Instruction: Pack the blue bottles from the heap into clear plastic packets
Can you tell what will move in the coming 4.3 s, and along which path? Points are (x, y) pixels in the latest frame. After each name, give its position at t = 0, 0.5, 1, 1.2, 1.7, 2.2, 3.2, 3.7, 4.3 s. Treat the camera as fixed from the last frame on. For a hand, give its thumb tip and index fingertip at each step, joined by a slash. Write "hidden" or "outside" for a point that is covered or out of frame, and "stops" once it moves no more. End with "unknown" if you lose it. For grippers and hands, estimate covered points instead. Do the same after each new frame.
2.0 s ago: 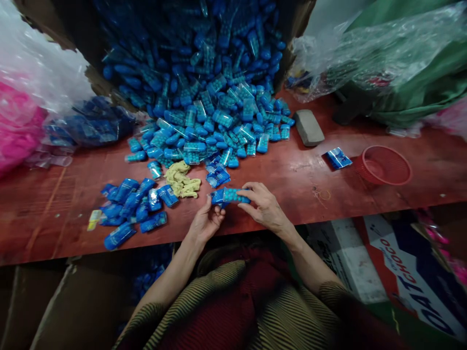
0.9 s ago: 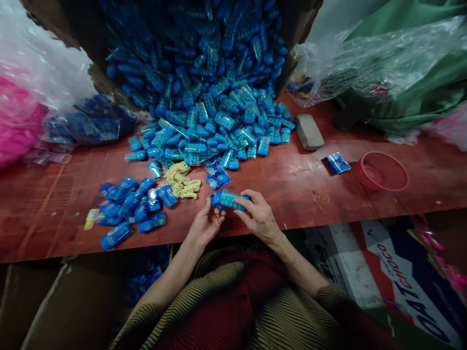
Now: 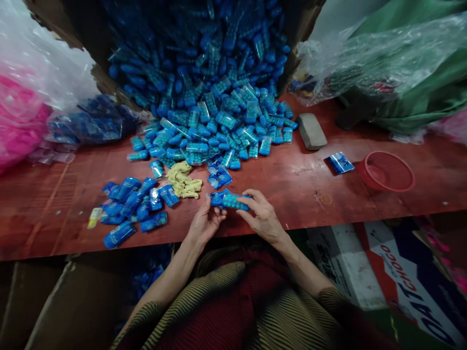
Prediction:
blue bottle: (236, 201) (235, 202) (234, 202) (233, 203) (232, 205) (228, 208) (224, 209) (228, 213) (230, 215)
left hand: (210, 197)/(216, 204) (210, 195)/(215, 203) (212, 194)/(216, 202) (211, 195)/(215, 202) (215, 195)/(220, 198) (221, 199)/(222, 197) (222, 201)/(223, 197) (227, 209)/(231, 203) (231, 214)/(236, 208)
right hand: (240, 210)/(235, 200) (240, 210)/(233, 201) (240, 210)/(234, 200) (239, 211)/(233, 202) (236, 213)/(231, 204) (233, 213)/(228, 206) (225, 218)/(229, 205) (228, 225)/(227, 191) (232, 230)/(224, 193)

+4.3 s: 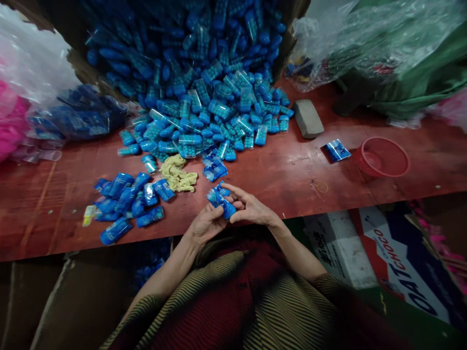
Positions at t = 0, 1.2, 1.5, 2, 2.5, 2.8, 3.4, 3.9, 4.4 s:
bunch of packed blue bottles: (131, 201) (119, 203) (127, 206) (116, 232) (106, 241) (103, 236) hidden hidden hidden
left hand: (226, 206)/(231, 199) (128, 210)/(118, 202) (127, 182)/(115, 171) (124, 210)/(124, 201) (104, 234)/(108, 228) (146, 224)/(148, 217) (140, 245)/(142, 245) (216, 197)/(206, 184) (218, 188)/(216, 193)
right hand: (228, 221)/(219, 185) (170, 224)/(161, 201) (149, 229)/(143, 200) (138, 248)/(129, 220) (128, 264)/(114, 244) (162, 207)/(160, 207) (201, 175)/(198, 176) (223, 189)/(224, 190) (219, 188)/(219, 189)

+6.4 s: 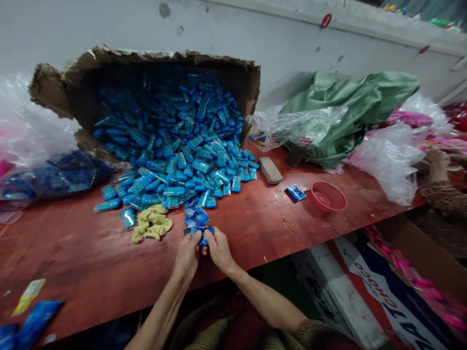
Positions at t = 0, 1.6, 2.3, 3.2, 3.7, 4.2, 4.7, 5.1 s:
blue printed plastic packet: (199, 234) hidden hidden (187, 249) (184, 253) (189, 253) stops
blue bottle: hidden hidden hidden (229, 241) (226, 241) (209, 253) stops
bunch of blue bottles: (225, 163) (232, 164) (232, 197) (227, 204) stops
left hand: (206, 231)/(201, 237) (228, 167)/(228, 170) unknown
right hand: (206, 230)/(206, 238) (242, 156)/(242, 155) (246, 187)/(248, 182) (240, 232)/(237, 223) (220, 249)/(218, 232) (208, 262)/(199, 249) stops

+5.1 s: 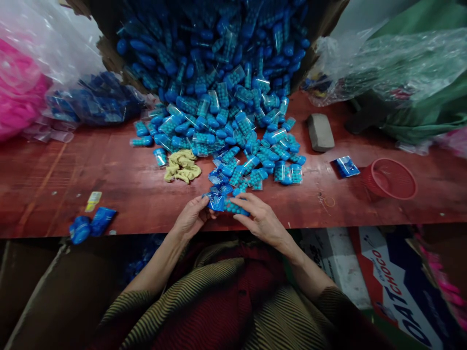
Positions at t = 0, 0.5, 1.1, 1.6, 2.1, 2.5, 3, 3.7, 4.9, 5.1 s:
blue printed plastic packet: (217, 201) (219, 205) (214, 197) (217, 195) (221, 197) (223, 198) (223, 200) (191, 198) (145, 191) (145, 191)
blue bottle: (236, 206) (233, 210) (228, 207) (232, 204) (231, 204) (230, 203) (228, 206) (191, 200) (146, 194) (146, 194)
left hand: (211, 197)/(212, 205) (216, 199)/(216, 200) (219, 197)/(218, 197) (226, 198)/(226, 192) (226, 202)/(230, 194) (229, 204)/(234, 203) (228, 204)/(236, 207) (180, 193)/(196, 195) (229, 196)/(227, 193) (231, 195)/(227, 198)
right hand: (236, 215)/(228, 200) (234, 217)/(225, 203) (233, 214)/(225, 196) (233, 212)/(230, 198) (230, 218)/(228, 186) (229, 216)/(223, 189) (229, 219)/(220, 194) (227, 207)/(225, 195) (230, 195)/(230, 200) (227, 197)/(230, 202)

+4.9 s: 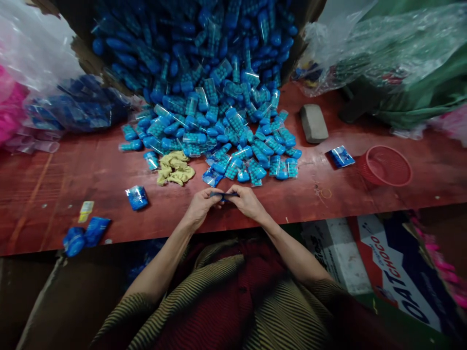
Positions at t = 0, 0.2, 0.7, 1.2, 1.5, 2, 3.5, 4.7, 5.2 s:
blue printed plastic packet: (223, 195) (222, 195) (221, 194) (221, 199) (218, 196) (217, 196) (215, 200) (212, 197) (211, 197)
blue bottle: hidden hidden hidden hidden (243, 174) (235, 177) (232, 189) (231, 200) (231, 199)
left hand: (224, 196)/(222, 193) (225, 195)/(222, 198) (226, 193)/(223, 198) (227, 196)/(220, 207) (220, 196)/(219, 202) (218, 200)/(218, 205) (209, 199)/(212, 204) (208, 194)/(209, 201) (207, 195)/(209, 200)
right hand: (225, 195)/(226, 199) (223, 197)/(226, 202) (225, 194)/(226, 201) (225, 190)/(228, 201) (225, 190)/(231, 202) (233, 179)/(234, 171) (237, 193)/(231, 181) (231, 207)/(225, 190) (232, 206)/(226, 188)

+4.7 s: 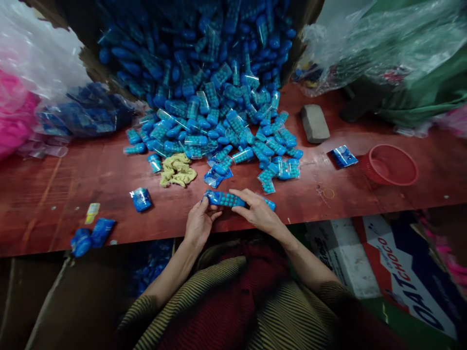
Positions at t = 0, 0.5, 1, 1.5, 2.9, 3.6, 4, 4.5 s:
left hand: (210, 195)/(211, 202) (209, 196)/(210, 201) (215, 196)/(215, 198) (222, 198)/(221, 198) (229, 202)/(234, 197) (233, 207)/(235, 200) (233, 207)/(237, 200) (229, 201)/(232, 197)

